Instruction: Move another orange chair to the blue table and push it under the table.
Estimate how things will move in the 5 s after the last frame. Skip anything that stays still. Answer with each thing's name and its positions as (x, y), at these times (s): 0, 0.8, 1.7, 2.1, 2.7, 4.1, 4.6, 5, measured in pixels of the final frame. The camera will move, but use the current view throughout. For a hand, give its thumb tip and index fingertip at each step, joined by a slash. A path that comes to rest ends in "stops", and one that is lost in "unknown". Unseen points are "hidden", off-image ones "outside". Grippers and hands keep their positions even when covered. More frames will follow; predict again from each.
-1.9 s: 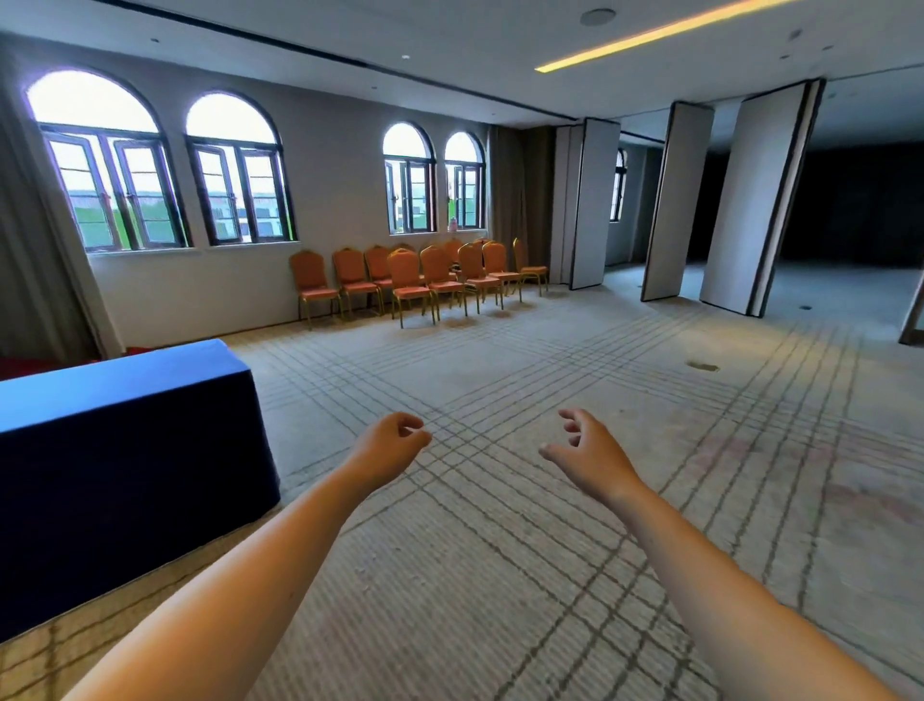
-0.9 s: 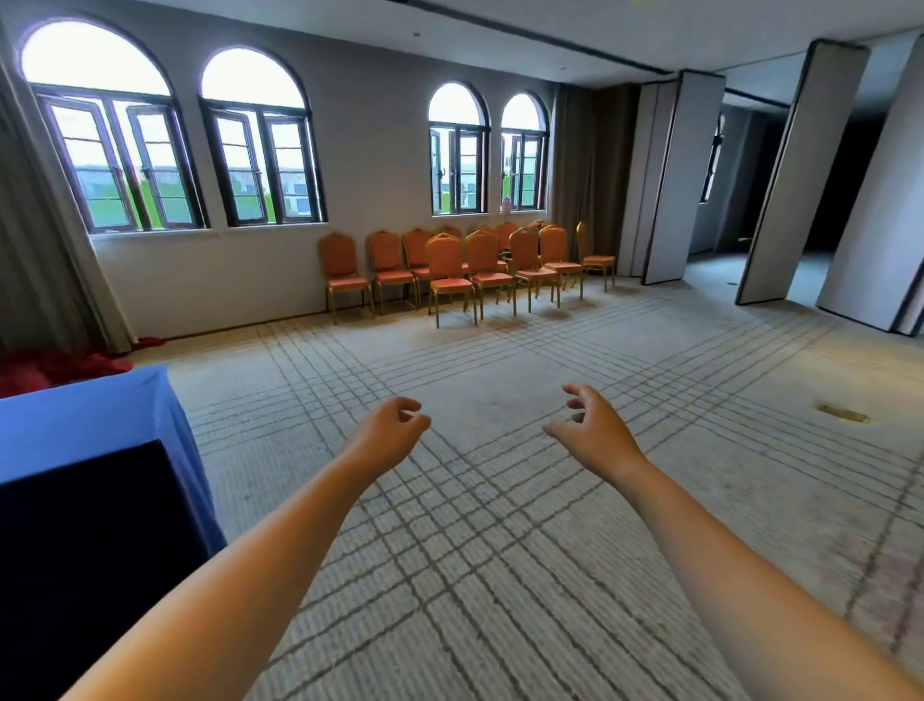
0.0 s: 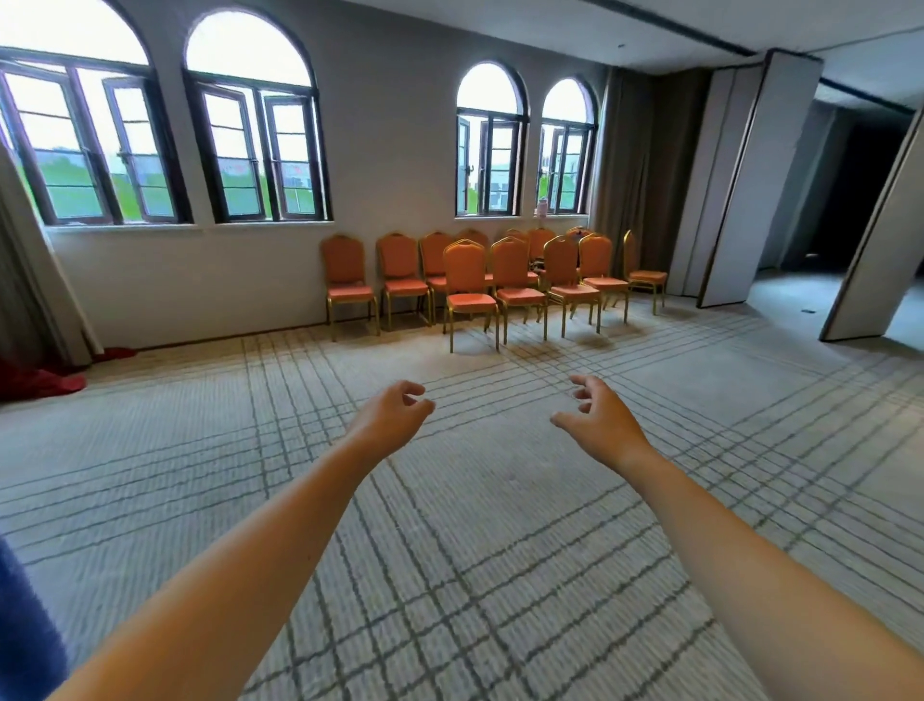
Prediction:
left hand: (434, 397)/(424, 387) (469, 280)/(465, 279) (485, 250)/(482, 250) (494, 242)/(491, 242) (498, 239)/(496, 240) (471, 247)/(468, 248) (460, 255)/(457, 258) (459, 274)/(456, 277)
right hand: (550, 414)/(569, 376) (516, 288)/(526, 277) (512, 253)/(518, 247) (517, 244)/(522, 240) (518, 240)/(521, 237) (482, 244)/(480, 243) (467, 251)/(463, 251) (461, 267)/(456, 268)

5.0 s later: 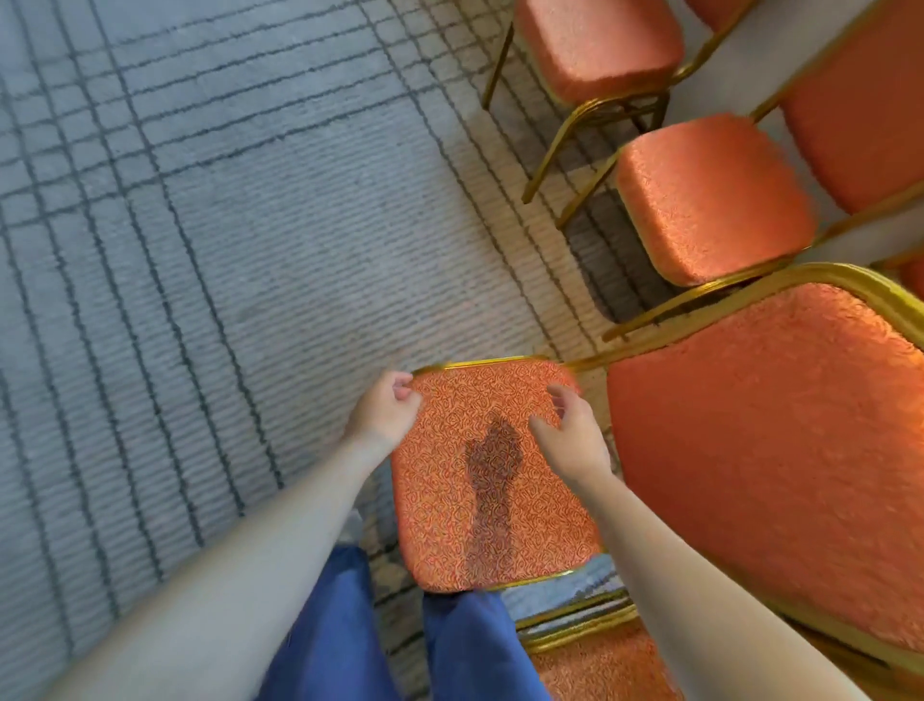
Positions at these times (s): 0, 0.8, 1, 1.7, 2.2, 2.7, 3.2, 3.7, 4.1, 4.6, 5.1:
orange chair with gold frame: (520, 474) (519, 464) (520, 465) (513, 458) (509, 455) (455, 441) (272, 513) outside outside outside outside
left hand: (418, 394)/(412, 381) (414, 405)/(395, 416) (406, 407)/(394, 419) (409, 403)/(392, 427) (391, 397)/(381, 424) (262, 361)/(269, 409) outside/(16, 424) outside outside outside outside
right hand: (530, 418)/(548, 386) (554, 411)/(581, 395) (554, 407)/(573, 398) (554, 406)/(562, 406) (548, 399)/(558, 405) (505, 344)/(533, 359) (288, 368)/(395, 352) (74, 351)/(176, 354) (38, 174)/(142, 213) outside outside

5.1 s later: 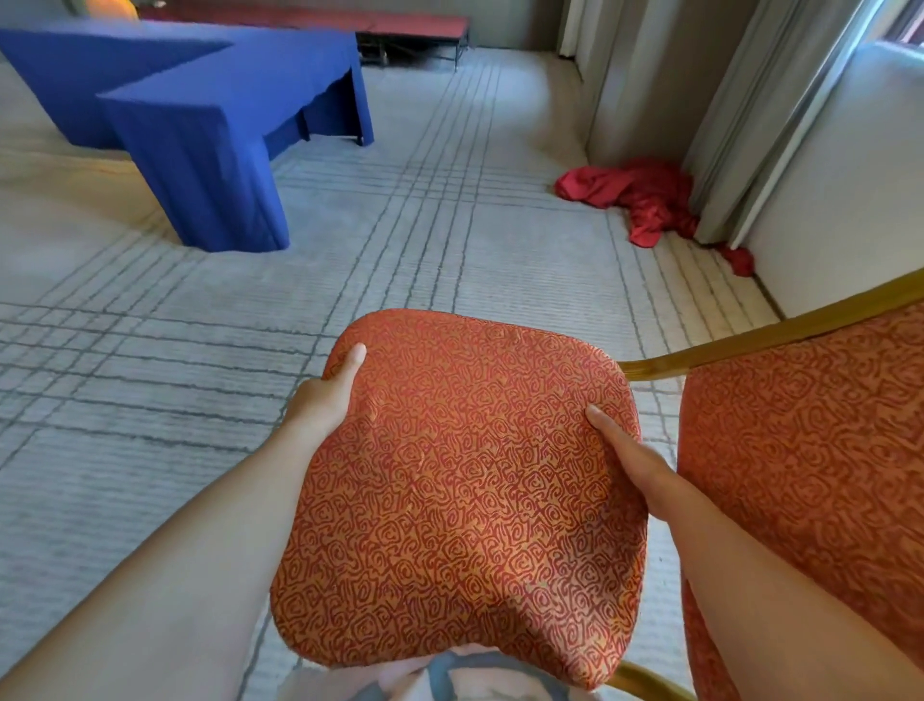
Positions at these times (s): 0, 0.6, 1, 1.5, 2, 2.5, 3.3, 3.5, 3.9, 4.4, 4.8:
orange chair with gold frame: (505, 471) (507, 263) (497, 202) (473, 142) (483, 109) (485, 90) (475, 51) (475, 42) (465, 35) (447, 21) (438, 18)
left hand: (359, 344)/(335, 392) (417, 180)/(399, 226) (422, 136)/(406, 178) (417, 83)/(406, 119) (434, 64)/(424, 96) (440, 52)/(431, 81) (440, 21)/(434, 45) (440, 14)/(434, 36) (432, 5)/(428, 28) outside/(414, 14) outside/(404, 15)
right hand: (588, 404)/(592, 430) (558, 209)/(566, 252) (536, 156)/(544, 198) (507, 112)/(513, 148) (511, 78)/(515, 108) (508, 63)/(513, 96) (493, 31)/(499, 52) (491, 18)/(498, 46) (480, 23)/(484, 41) (461, 7)/(466, 28) (448, 3)/(453, 22)

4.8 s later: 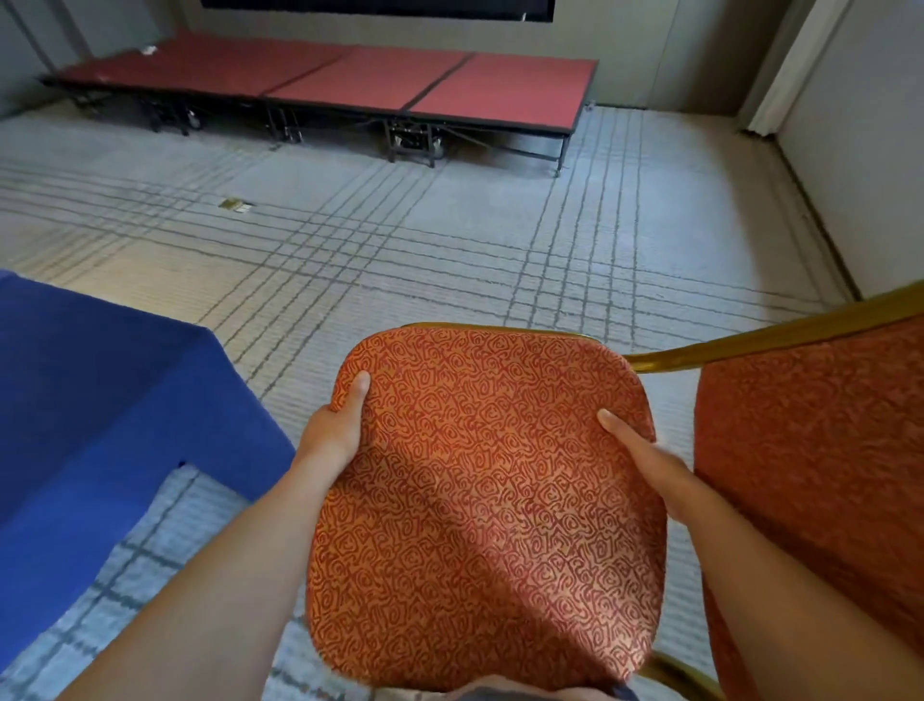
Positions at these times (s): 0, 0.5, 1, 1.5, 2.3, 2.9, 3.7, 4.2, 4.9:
orange chair with gold frame: (523, 486) (472, 328) (385, 218) (290, 169) (137, 157) (48, 146) (1, 186) (28, 226) (58, 254)
left hand: (365, 369)/(355, 416) (349, 239)/(343, 293) (272, 136)/(276, 185) (180, 104)/(193, 159) (1, 118)/(22, 159) outside outside outside outside
right hand: (598, 410)/(603, 431) (508, 253)/(518, 287) (404, 154)/(419, 183) (297, 108)/(318, 142) (133, 108)/(156, 128) (30, 96)/(65, 124) outside/(6, 161) (3, 189)/(36, 202) (36, 222)/(65, 231)

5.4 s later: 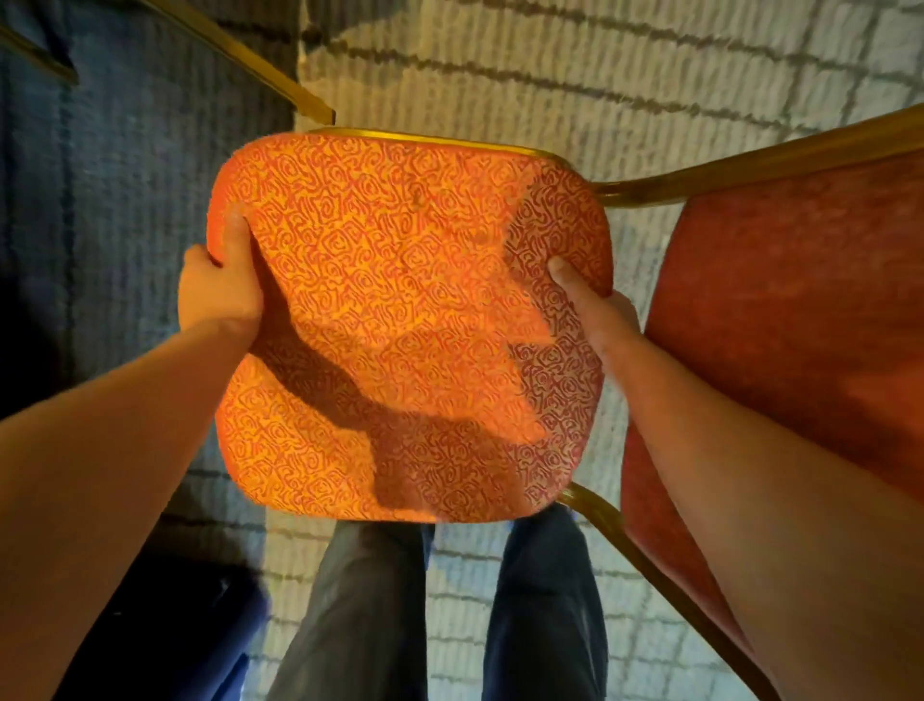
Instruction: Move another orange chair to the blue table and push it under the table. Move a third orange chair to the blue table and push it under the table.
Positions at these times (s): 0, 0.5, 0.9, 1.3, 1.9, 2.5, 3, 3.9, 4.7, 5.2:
orange chair with gold frame: (455, 330) (493, 335) (493, 335) (493, 335) (493, 335) (498, 341) (471, 338) (253, 299) (47, 134) outside
left hand: (236, 219)/(229, 263) (360, 484)/(355, 468) outside unknown
right hand: (547, 260)/(562, 288) (628, 457)/(625, 456) outside/(769, 489) outside outside outside/(909, 197) outside/(879, 123) outside outside unknown

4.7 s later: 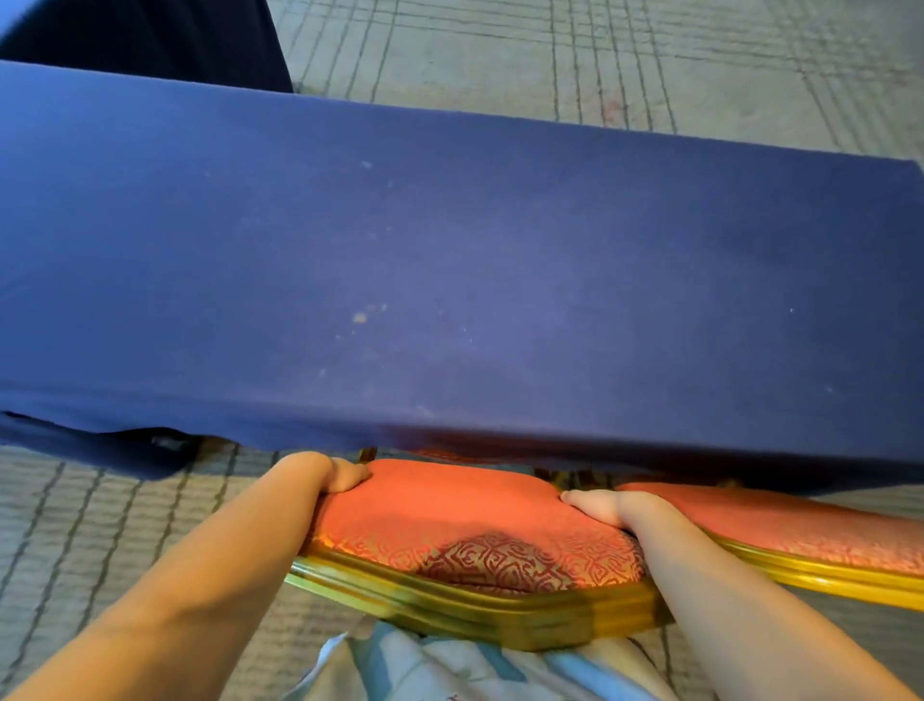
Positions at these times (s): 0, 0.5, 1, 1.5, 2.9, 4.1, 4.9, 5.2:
orange chair with gold frame: (469, 506) (454, 499) (410, 490) (410, 490) hidden hidden hidden hidden
left hand: (371, 464)/(349, 465) (356, 457)/(333, 460) (235, 517)/(217, 545) outside unknown
right hand: (560, 488)/(577, 494) (514, 471)/(538, 477) (368, 470)/(392, 449) outside unknown

